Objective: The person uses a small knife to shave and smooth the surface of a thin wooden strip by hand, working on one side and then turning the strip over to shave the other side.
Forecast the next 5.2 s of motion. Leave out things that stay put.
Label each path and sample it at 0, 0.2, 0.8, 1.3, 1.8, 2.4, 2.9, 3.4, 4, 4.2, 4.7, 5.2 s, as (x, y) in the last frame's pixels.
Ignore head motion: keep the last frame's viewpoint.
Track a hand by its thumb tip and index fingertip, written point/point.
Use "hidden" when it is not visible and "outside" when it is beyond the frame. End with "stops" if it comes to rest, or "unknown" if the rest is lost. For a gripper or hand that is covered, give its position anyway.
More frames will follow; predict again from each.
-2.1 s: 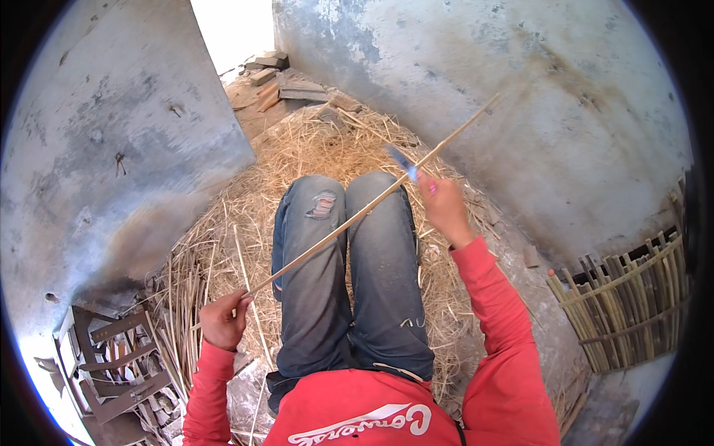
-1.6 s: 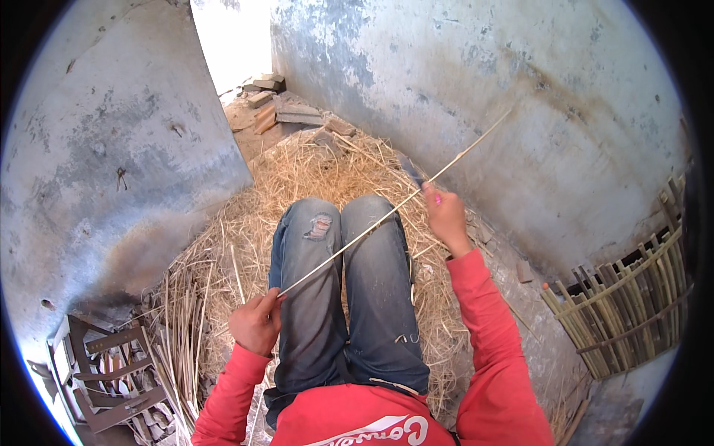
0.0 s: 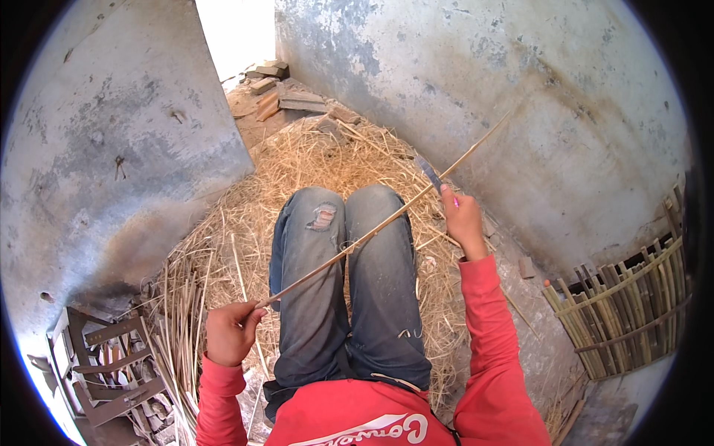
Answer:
thin wooden strip: (393, 216) (396, 212) (404, 192) (405, 195) (399, 194) (403, 204) (399, 202) (393, 202) (388, 199) (388, 198) (394, 183) (399, 196)
small knife with pink handle: (440, 185) (429, 189) (374, 266) (373, 278) (409, 188) (390, 268) (372, 281) (351, 314) (362, 276) (355, 264) (315, 281) (425, 188)
left hand: (263, 312)/(259, 309) (274, 320)/(270, 314) (326, 327)/(321, 328) (329, 329)/(328, 328) (322, 329)/(320, 326) (333, 333)/(332, 331) (324, 330)/(323, 327) (321, 328)/(318, 325) (323, 321)/(321, 319) (323, 321)/(322, 318) (322, 318)/(321, 314) (286, 331)/(285, 320)
right hand: (443, 187)/(448, 210) (433, 193)/(438, 217) (385, 269)/(399, 286) (386, 273)/(400, 292) (417, 187)/(424, 209) (397, 272)/(406, 293) (386, 278)/(398, 298) (363, 310)/(375, 325) (367, 291)/(382, 314) (340, 300)/(359, 296) (305, 318)/(319, 314) (424, 197)/(428, 212)

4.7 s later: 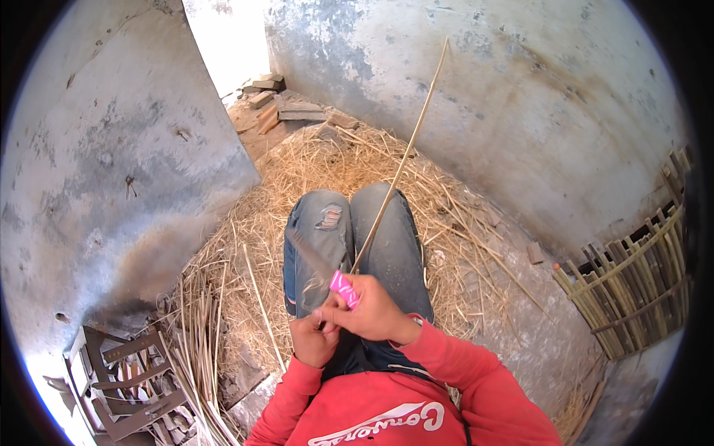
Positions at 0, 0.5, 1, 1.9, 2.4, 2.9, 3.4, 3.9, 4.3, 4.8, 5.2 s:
thin wooden strip: (396, 180) (403, 192) (401, 199) (407, 197) (406, 193) (403, 202) (406, 199) (407, 197) (406, 194) (407, 200) (399, 205)
small knife with pink handle: (329, 274) (426, 182) (438, 175) (438, 174) (407, 195) (408, 199) (421, 190) (389, 227) (399, 217) (426, 183) (399, 201)
left hand: (338, 313)/(337, 309) (305, 328)/(303, 318) (281, 330)/(281, 319) (287, 326)/(289, 314) (303, 326)/(304, 314) (295, 332)/(297, 319) (310, 327)/(307, 315) (313, 328)/(306, 325) (323, 332)/(315, 331) (329, 329)/(321, 329) (329, 327)/(321, 327)
right hand: (322, 309)/(335, 306) (426, 190)/(431, 205) (444, 178)/(444, 194) (437, 177)/(441, 200) (411, 198)/(419, 218) (413, 202)/(422, 223) (421, 198)/(430, 218) (406, 221)/(414, 237) (406, 216)/(414, 232) (426, 187)/(424, 183) (408, 205)/(404, 186)

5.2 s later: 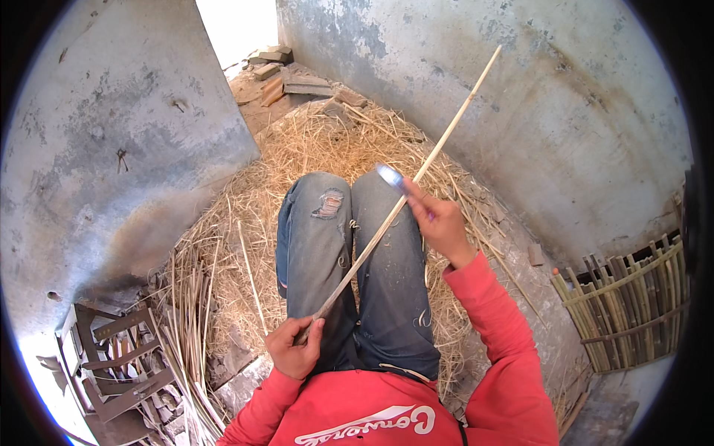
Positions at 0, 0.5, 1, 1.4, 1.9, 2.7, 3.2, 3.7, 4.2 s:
small knife with pink handle: (406, 191) (408, 191) (418, 198) (417, 211) (366, 283) (356, 298) (364, 292) (356, 294) (346, 297)
right hand: (415, 196)/(413, 175) (412, 202)/(407, 180) (417, 212)/(413, 190) (412, 228)/(409, 204) (380, 279)/(371, 258) (372, 295)/(366, 272) (367, 304)/(366, 277) (360, 305)/(356, 281) (353, 306)/(349, 279)

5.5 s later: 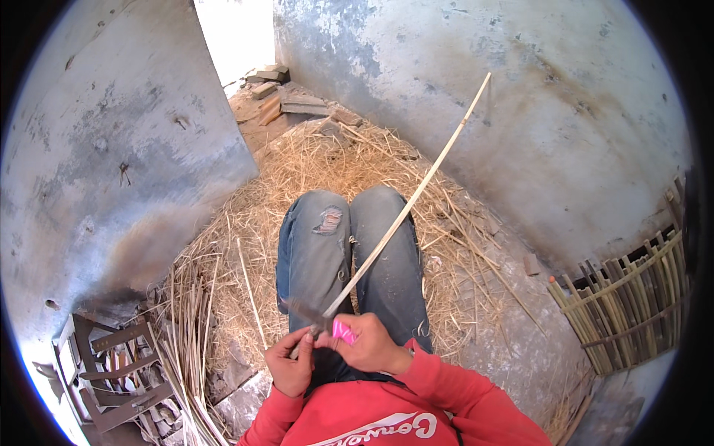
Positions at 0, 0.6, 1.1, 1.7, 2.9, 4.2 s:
thin wooden strip: (409, 204) (428, 246) (425, 238) (419, 203) (412, 210) hidden
small knife with pink handle: (325, 323) (479, 211) (477, 193) (453, 179) (395, 239) (435, 238)
left hand: (310, 338)/(313, 332) (261, 334)/(262, 328) (303, 320)/(301, 315) (304, 313)/(307, 323) (308, 315)/(311, 322) (233, 290)/(250, 289)
right hand: (322, 341)/(329, 338) (457, 218)/(461, 213) (456, 197)/(453, 204) (452, 187)/(454, 201) (402, 244)/(412, 258) (410, 268)/(412, 270)

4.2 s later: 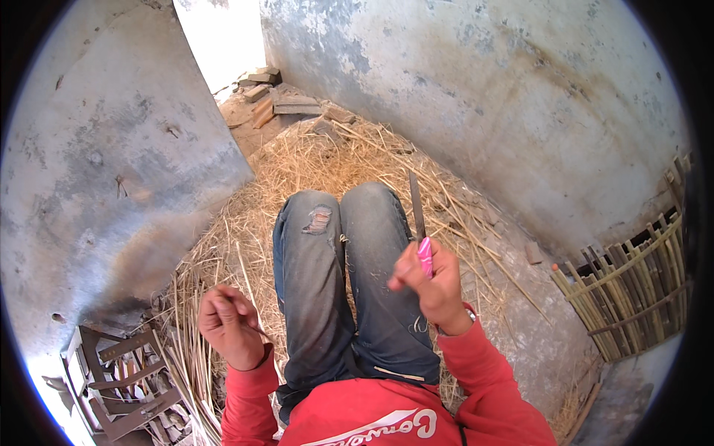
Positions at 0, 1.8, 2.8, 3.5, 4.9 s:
thin wooden strip: hidden (348, 262) (348, 280) (342, 286) (342, 290)
small knife with pink handle: (422, 232) (383, 263) (383, 247) (412, 209) (422, 206)
left hand: (223, 295)/(240, 293) (333, 288)/(334, 275) (340, 296)/(340, 287) (334, 306)/(334, 298) (333, 310)/(335, 297)
right hand: (397, 264)/(400, 266) (389, 268)/(402, 266) (394, 246)/(409, 253) (410, 223)/(421, 233) (419, 218)/(430, 230)

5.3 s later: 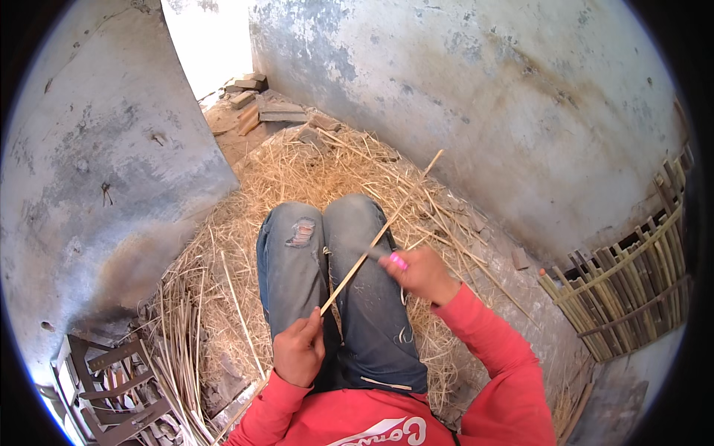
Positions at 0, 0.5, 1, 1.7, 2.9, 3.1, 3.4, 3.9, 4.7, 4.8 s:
thin wooden strip: (328, 303) (323, 308) (321, 309) (319, 312) (248, 144) (269, 150) (277, 148) (279, 155) (280, 145) (278, 144)
small knife with pink handle: (379, 255) (405, 227) (408, 211) (422, 185) (449, 69) (407, 86) (387, 85) (395, 78) (301, 116) (323, 100)
left hand: (320, 325)/(321, 311) (311, 333)/(314, 319) (311, 334)/(313, 319) (306, 335)/(307, 322) (239, 156)/(241, 159) (260, 158)/(264, 162) (258, 162)/(262, 165) (256, 170)/(259, 176) (273, 151)/(281, 160) (269, 151)/(277, 161)
right hand: (386, 258)/(398, 267) (403, 231)/(416, 248) (408, 213)/(416, 228) (420, 186)/(431, 200) (425, 86)/(434, 93) (403, 92)/(402, 102) (385, 85)/(386, 93) (390, 82)/(394, 66) (316, 127)/(303, 104) (331, 112)/(323, 86)

